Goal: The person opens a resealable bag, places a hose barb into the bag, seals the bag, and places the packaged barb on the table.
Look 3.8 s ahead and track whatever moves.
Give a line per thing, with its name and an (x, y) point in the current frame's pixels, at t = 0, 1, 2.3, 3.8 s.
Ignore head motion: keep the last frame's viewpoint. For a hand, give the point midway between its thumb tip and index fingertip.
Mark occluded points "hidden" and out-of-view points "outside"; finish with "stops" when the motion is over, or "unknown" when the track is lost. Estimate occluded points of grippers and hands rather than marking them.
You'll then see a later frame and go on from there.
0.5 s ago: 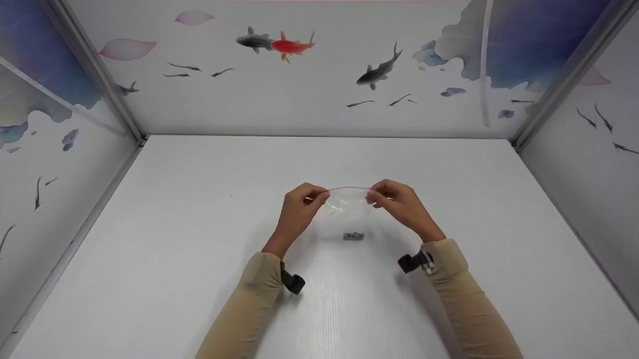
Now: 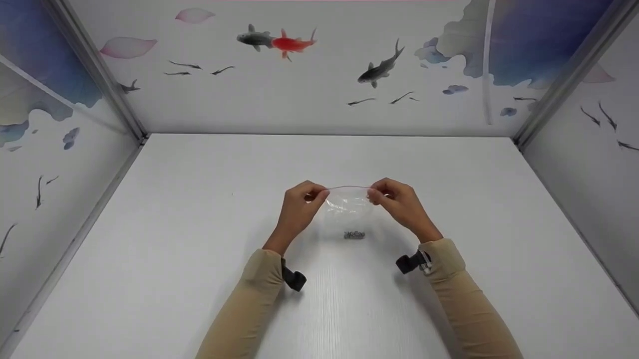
left hand: (333, 194) (342, 195) (346, 199) (350, 201)
right hand: (373, 194) (369, 198) (366, 201) (356, 203)

